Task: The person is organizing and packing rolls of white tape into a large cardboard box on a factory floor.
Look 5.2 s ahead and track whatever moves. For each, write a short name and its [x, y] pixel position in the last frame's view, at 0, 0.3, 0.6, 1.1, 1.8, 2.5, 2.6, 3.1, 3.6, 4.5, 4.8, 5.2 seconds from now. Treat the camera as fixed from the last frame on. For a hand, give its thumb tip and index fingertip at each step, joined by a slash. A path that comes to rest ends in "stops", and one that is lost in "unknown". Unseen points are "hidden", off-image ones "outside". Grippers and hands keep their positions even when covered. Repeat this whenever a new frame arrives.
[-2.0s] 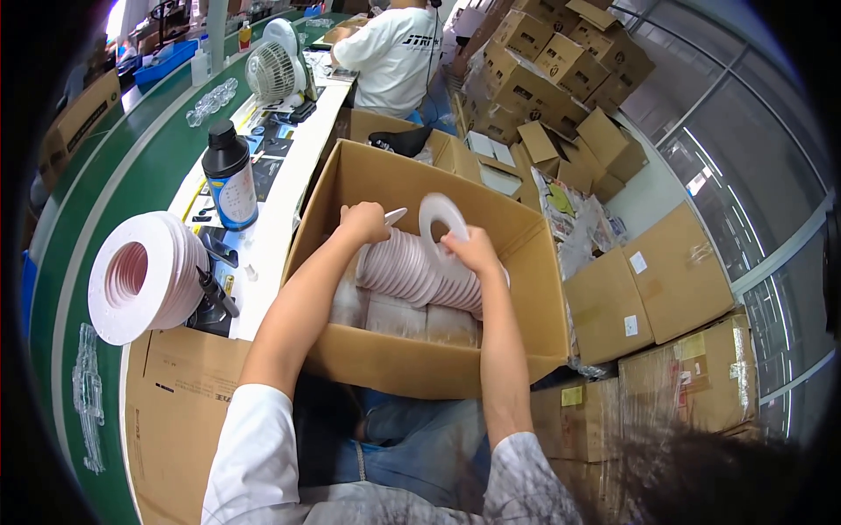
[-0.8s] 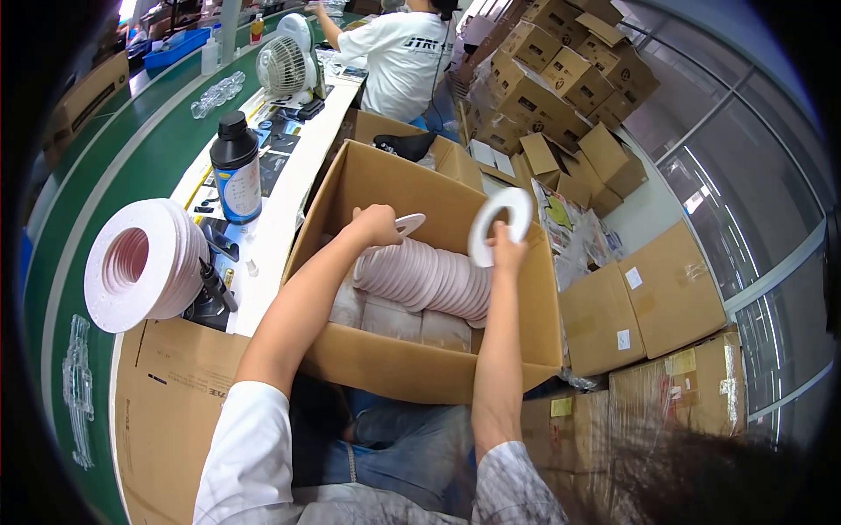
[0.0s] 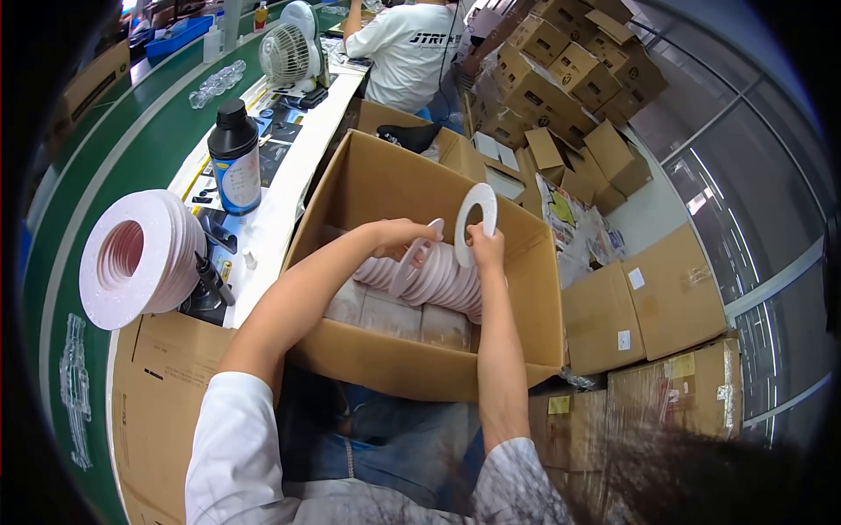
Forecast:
white tape ring: [417, 259] [422, 243] [422, 225] [403, 212] [418, 197] [423, 181] [418, 217] [393, 193] [430, 216] [99, 228] hidden hidden
white tape ring: [476, 224] [479, 224] [516, 223] [449, 232] [477, 224] [433, 249] [432, 267] [425, 211] [437, 214] [105, 246] [120, 262] [128, 253]
left hand: [438, 242]/[430, 250] [433, 247]/[428, 255] [424, 245]/[410, 244] [414, 218]/[401, 219] [407, 214]/[398, 202] [415, 212]/[416, 196] [403, 230]/[395, 223] [368, 153]/[391, 181] [424, 187]/[404, 167] [103, 195]/[110, 164] [113, 222]/[133, 171] [126, 208]/[162, 174]
right hand: [472, 224]/[471, 231] [475, 226]/[473, 232] [511, 221]/[507, 231] [474, 219]/[470, 224] [479, 227]/[473, 232] [437, 248]/[434, 253] [434, 254]/[432, 259] [447, 221]/[439, 205] [446, 213]/[453, 206] [456, 203]/[446, 205] [450, 209]/[442, 211] [438, 214]/[432, 218]

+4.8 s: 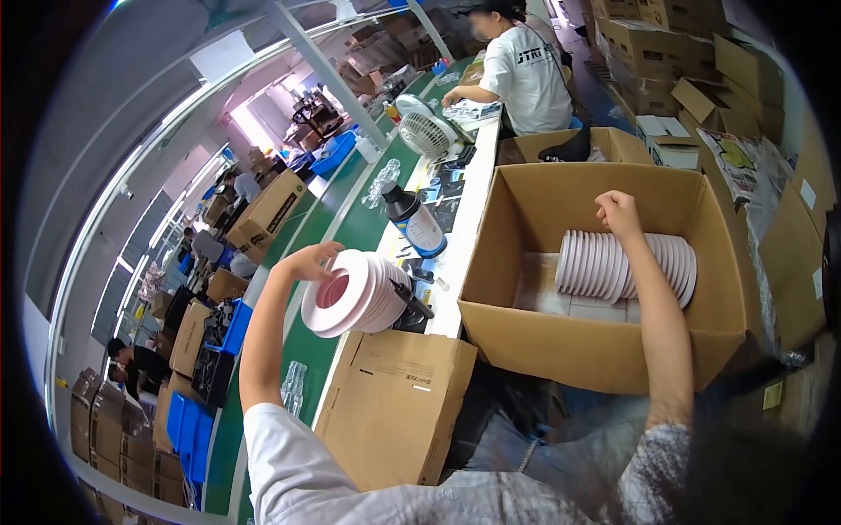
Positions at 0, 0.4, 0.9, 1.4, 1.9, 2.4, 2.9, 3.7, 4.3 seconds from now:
white tape ring: [335, 289] [338, 285] [338, 281] [346, 275] [345, 278] [337, 278] stops
left hand: [334, 280]/[341, 248] [342, 270]/[365, 245] [347, 267]/[369, 246] [357, 261]/[378, 225] [339, 274]/[338, 271] [333, 289]/[346, 288] [323, 289]/[335, 288] [322, 264]/[321, 265] [521, 253]/[523, 251]
right hand: [601, 196]/[597, 201] [595, 205]/[593, 211] [587, 214]/[586, 219] [593, 223]/[592, 230] [588, 228]/[588, 234] [591, 233]/[591, 240] [591, 235]/[591, 240] [589, 243]/[587, 250] [577, 251]/[570, 240]

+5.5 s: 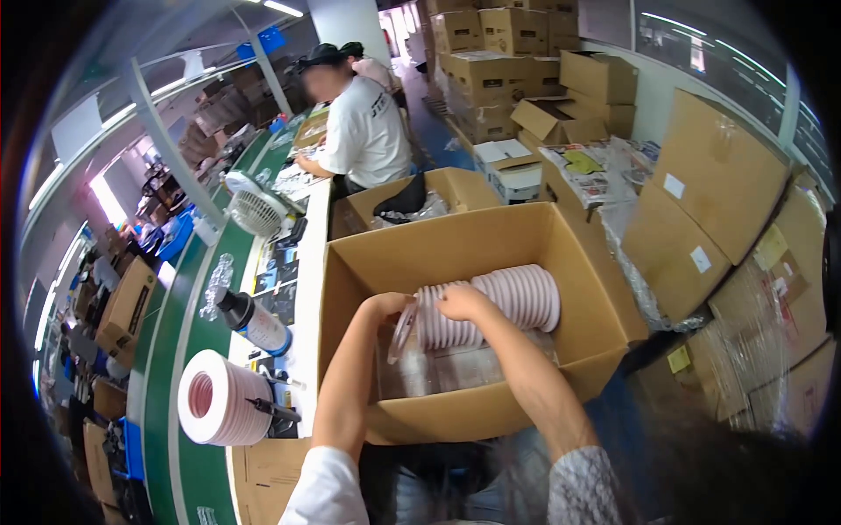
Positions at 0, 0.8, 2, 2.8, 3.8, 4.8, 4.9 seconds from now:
white tape ring: [399, 332] [439, 282] [414, 276] [428, 316] [415, 310] [411, 336] [421, 320]
white tape ring: [405, 333] [444, 282] [450, 284] [449, 287] [441, 255] [445, 286] [454, 246]
left hand: [415, 299]/[414, 306] [425, 260]/[438, 274] [391, 273]/[405, 272] [431, 276]/[436, 290] [423, 295]/[420, 299] [418, 318]/[419, 322] [421, 317]/[422, 317]
right hand: [435, 305]/[445, 303] [437, 261]/[432, 272] [442, 264]/[442, 275] [451, 259]/[447, 272] [462, 263]/[465, 263] [453, 292]/[455, 294] [464, 259]/[464, 263]

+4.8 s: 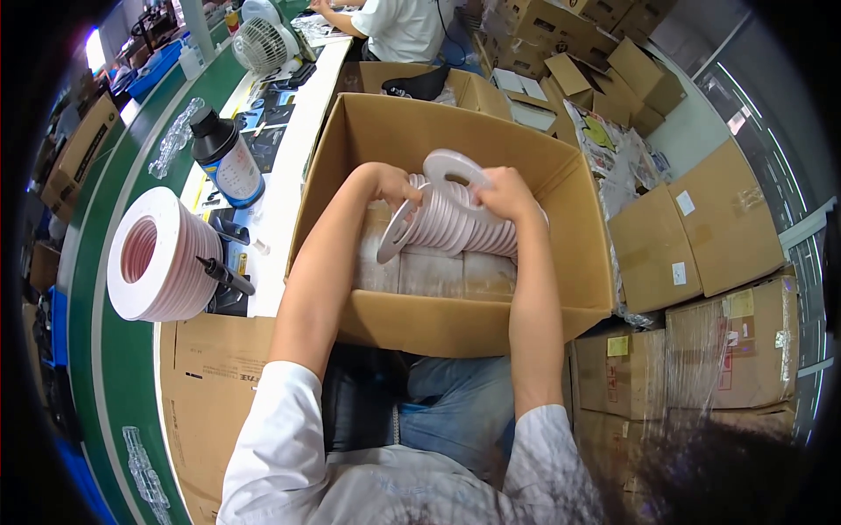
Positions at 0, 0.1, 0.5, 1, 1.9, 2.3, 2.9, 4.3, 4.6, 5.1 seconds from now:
white tape ring: [403, 223] [420, 210] [438, 258] [418, 278] [410, 284] [411, 285] [402, 222] [411, 184] [412, 179] [411, 186]
white tape ring: [463, 185] [488, 150] [482, 178] [490, 179] [479, 167] [478, 166] [479, 167] [475, 175] [469, 192] [486, 203]
left hand: [420, 207]/[415, 212] [424, 207]/[420, 208] [455, 221]/[448, 233] [437, 281]/[425, 280] [422, 303]/[422, 303] [418, 303]/[413, 301] [433, 201]/[405, 214] [406, 196]/[396, 189] [408, 190]/[394, 184] [413, 186]/[402, 187]
right hand: [469, 194]/[469, 197] [494, 167]/[490, 170] [487, 179]/[486, 178] [496, 183]/[496, 180] [488, 191]/[489, 193] [487, 190]/[487, 192] [486, 184]/[489, 179] [480, 185]/[483, 183] [475, 184]/[471, 180] [482, 190]/[487, 198]

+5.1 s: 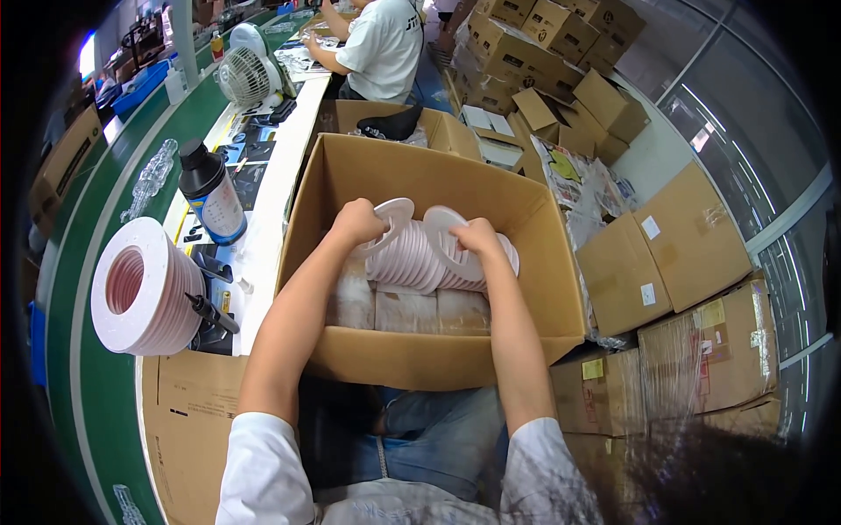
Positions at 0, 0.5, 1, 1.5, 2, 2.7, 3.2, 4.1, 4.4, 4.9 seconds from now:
white tape ring: [381, 227] [373, 231] [369, 244] [388, 201] [387, 213] [376, 228] [407, 190] [391, 194] [385, 172] [404, 202]
white tape ring: [453, 241] [444, 183] [409, 216] [420, 194] [453, 175] [449, 185] [426, 266] [415, 242] [439, 216] [415, 200]
left hand: [383, 227]/[373, 228] [374, 234]/[361, 226] [373, 236]/[362, 227] [385, 214]/[378, 207] [381, 216]/[372, 210] [377, 223]/[367, 219] [391, 213]/[389, 203] [386, 219]/[375, 213] [391, 191]/[378, 193] [365, 167]/[385, 189]
right hand: [449, 229]/[454, 236] [436, 206]/[441, 202] [417, 240]/[422, 235] [437, 218]/[438, 215] [444, 216]/[446, 210] [443, 216]/[449, 210] [420, 257]/[422, 262] [417, 231]/[415, 238] [444, 204]/[440, 215] [444, 197]/[435, 188]

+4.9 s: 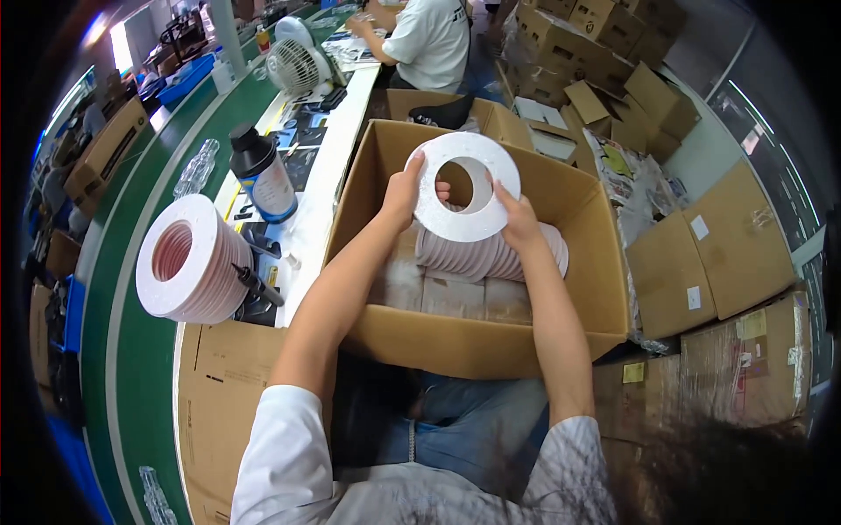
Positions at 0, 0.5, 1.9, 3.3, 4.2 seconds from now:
white tape ring: [468, 186] [464, 194] [165, 242] hidden hidden
left hand: [419, 152]/[439, 175] [444, 179]/[422, 165] [161, 253]/[147, 243] [294, 104]/[282, 84] [428, 207]/[416, 228]
right hand: [497, 184]/[488, 175] [485, 187]/[486, 186] [460, 210]/[456, 216] [465, 219]/[466, 222] [471, 239]/[458, 235]

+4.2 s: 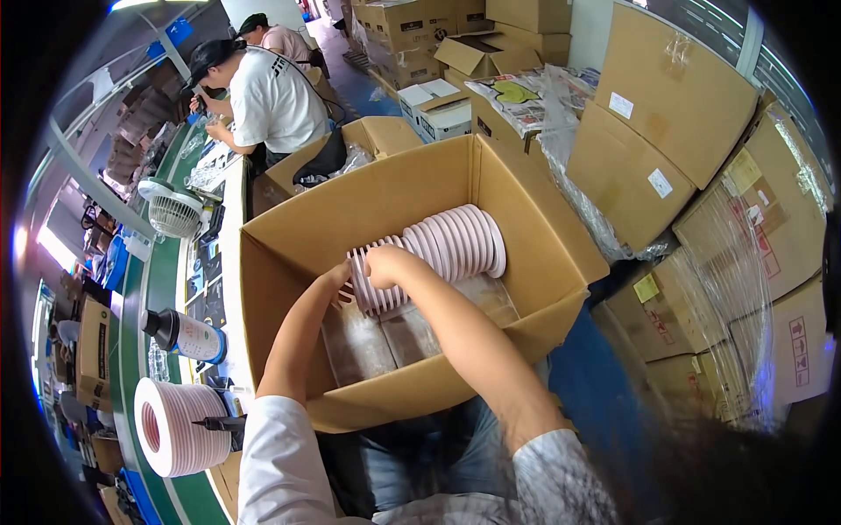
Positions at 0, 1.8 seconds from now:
right hand: [382, 276]/[371, 279] [365, 293]/[369, 291]

